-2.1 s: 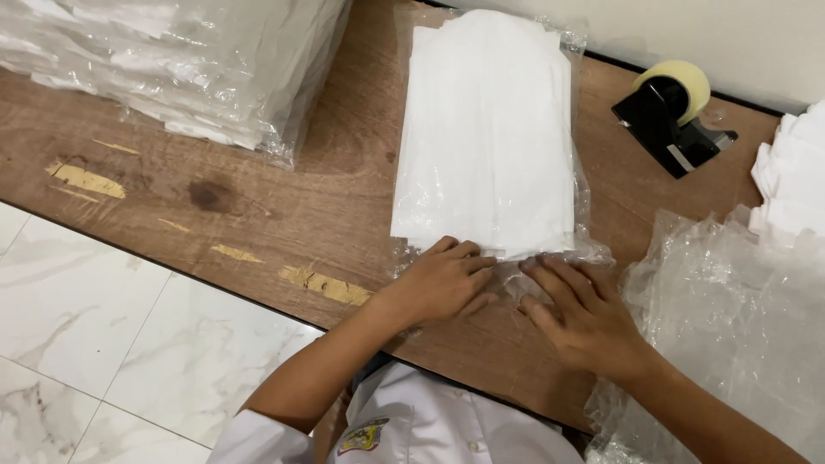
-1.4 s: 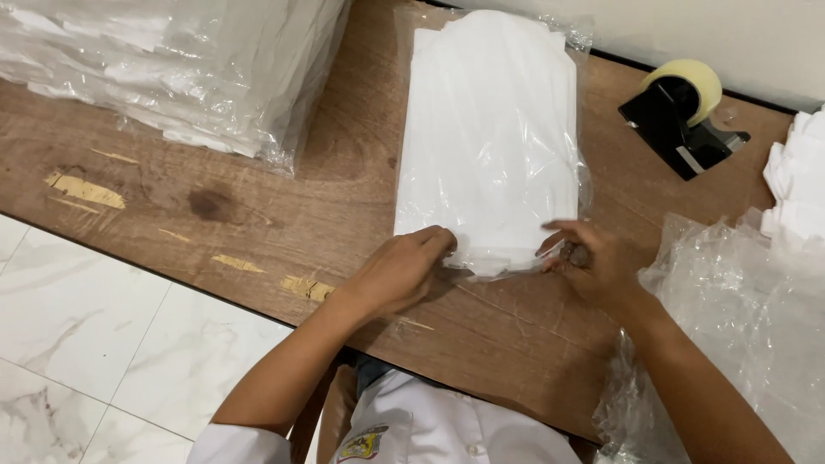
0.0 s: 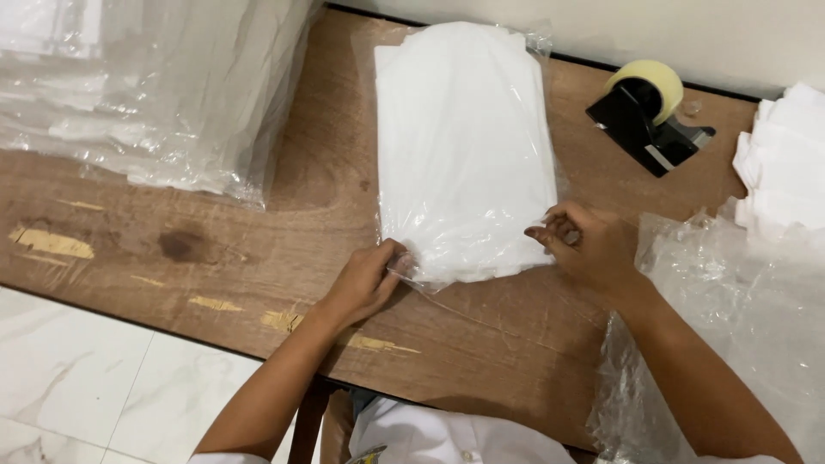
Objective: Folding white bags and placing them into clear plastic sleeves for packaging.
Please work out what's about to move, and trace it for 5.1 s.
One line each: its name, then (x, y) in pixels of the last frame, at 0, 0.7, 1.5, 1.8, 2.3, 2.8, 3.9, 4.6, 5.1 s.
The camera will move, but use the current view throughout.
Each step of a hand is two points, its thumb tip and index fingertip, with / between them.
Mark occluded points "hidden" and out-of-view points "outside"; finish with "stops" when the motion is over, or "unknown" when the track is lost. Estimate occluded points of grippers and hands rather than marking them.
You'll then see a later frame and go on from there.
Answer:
left hand: (411, 269)/(413, 259) (401, 258)/(404, 262) (400, 259)/(405, 261) (402, 260)/(407, 263) (394, 249)/(399, 250) stops
right hand: (542, 223)/(555, 222) (686, 112)/(678, 118) (722, 125)/(720, 129) (722, 150)/(723, 166) (743, 137)/(745, 142) (465, 328)/(463, 316) (485, 237)/(484, 206) (488, 199)/(510, 182) (710, 103)/(714, 106)

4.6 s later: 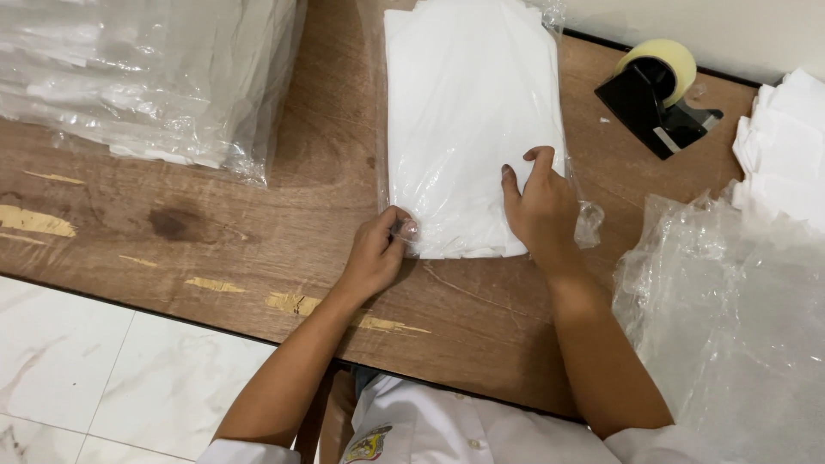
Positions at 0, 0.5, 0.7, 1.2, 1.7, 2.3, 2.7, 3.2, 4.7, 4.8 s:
clear plastic sleeve of white bags: (474, 129) (480, 130) (482, 132) (483, 132) (485, 134) (486, 127) (496, 125) (481, 131) stops
left hand: (413, 224)/(413, 228) (412, 227)/(414, 232) (412, 227)/(417, 232) (415, 227)/(418, 231) (415, 227)/(418, 232) (418, 227)/(420, 230) (415, 245)/(407, 216) (411, 238)/(415, 231) (418, 256)/(415, 227) (419, 255)/(415, 227)
right hand: (509, 179)/(532, 162) (737, 86)/(738, 89) (710, 84)/(711, 97) (702, 100)/(705, 119) (740, 109)/(735, 119) (751, 127)/(753, 132) (604, 243)/(600, 227) (557, 216)/(579, 176) (731, 106)/(730, 114) (740, 108)/(735, 112)

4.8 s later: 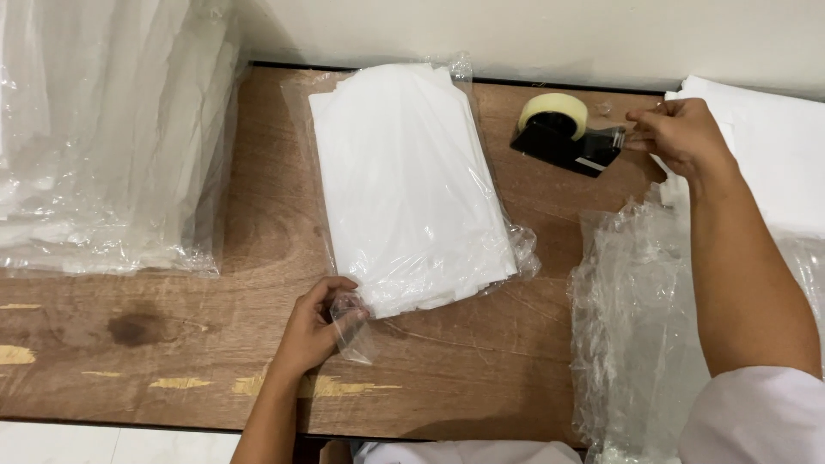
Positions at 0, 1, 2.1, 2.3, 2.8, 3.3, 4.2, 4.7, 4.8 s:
clear plastic sleeve of white bags: (407, 189) (414, 177) (420, 176) (422, 173) (422, 177) (469, 150) (310, 175) (301, 164) (298, 164)
left hand: (366, 316)/(359, 289) (358, 290)/(346, 278) (354, 302)/(338, 289) (349, 300)/(339, 287) (356, 294)/(347, 278) (369, 281)/(366, 254) (201, 257)/(194, 256) (193, 240)/(190, 240) (193, 239)/(188, 239)
right hand: (632, 122)/(630, 125) (451, 297)/(452, 284) (356, 276)/(346, 243) (360, 265)/(345, 224) (440, 155)/(462, 127) (485, 81)/(471, 88) (324, 175)/(357, 123) (303, 161)/(337, 111) (302, 159)/(336, 109)

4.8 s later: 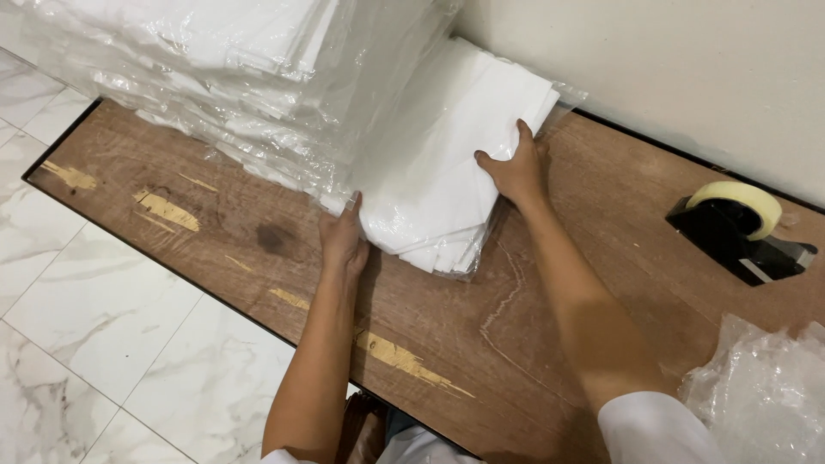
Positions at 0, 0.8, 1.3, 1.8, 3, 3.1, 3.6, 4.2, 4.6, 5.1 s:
bunch of folded white bags: hidden hidden outside outside outside outside outside (798, 246) (724, 253) (621, 330)
left hand: (363, 188)/(352, 186) (436, 244)/(420, 243) (783, 259)/(789, 249) outside outside outside outside outside/(780, 205) (723, 233)/(682, 202) (558, 291)/(542, 278)
right hand: (477, 157)/(523, 124) (520, 156)/(563, 124) (776, 266)/(787, 219) outside outside outside outside outside outside outside

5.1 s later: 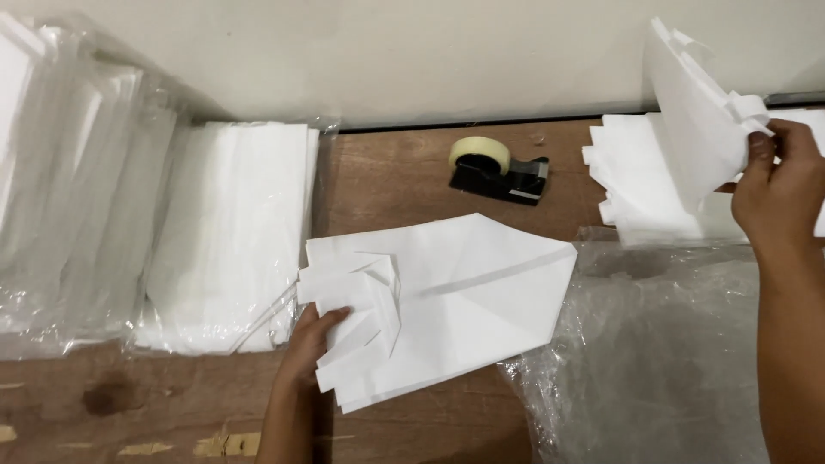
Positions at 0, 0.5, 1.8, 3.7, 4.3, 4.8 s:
bunch of folded white bags: (436, 303) (465, 270) (464, 268) (453, 272) (366, 325) hidden
folded white bag with handles: (699, 122) (659, 157) (689, 144) (583, 179) (408, 284) (378, 293)
left hand: (347, 308)/(342, 299) (347, 260)/(352, 245) (336, 277)/(335, 258) (302, 283)/(319, 267) (292, 276)/(320, 252) (307, 272)/(325, 256)
right hand: (759, 139)/(758, 125) (720, 161)/(728, 136) (672, 201)/(734, 186) (630, 228)/(625, 194) (388, 320)/(355, 294) (344, 323)/(322, 305)

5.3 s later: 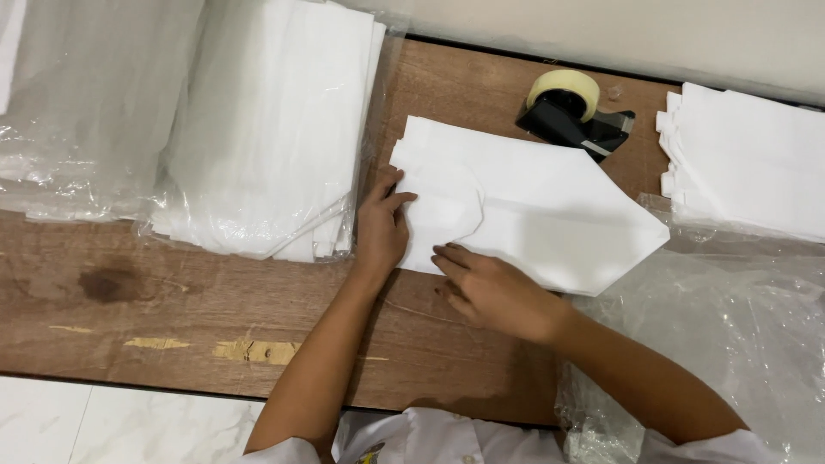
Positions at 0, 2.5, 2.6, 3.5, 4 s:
folded white bag with handles: (528, 209) (462, 241) (462, 241) hidden hidden
folded white bag with handles: (754, 161) (643, 149) (634, 154) (540, 206) (533, 205)
left hand: (399, 206)/(415, 196) (396, 207)/(411, 201) (397, 206)/(409, 196) (412, 202)/(392, 167) (419, 204)/(424, 194)
right hand: (449, 291)/(436, 253) (816, 185)/(785, 157) unknown

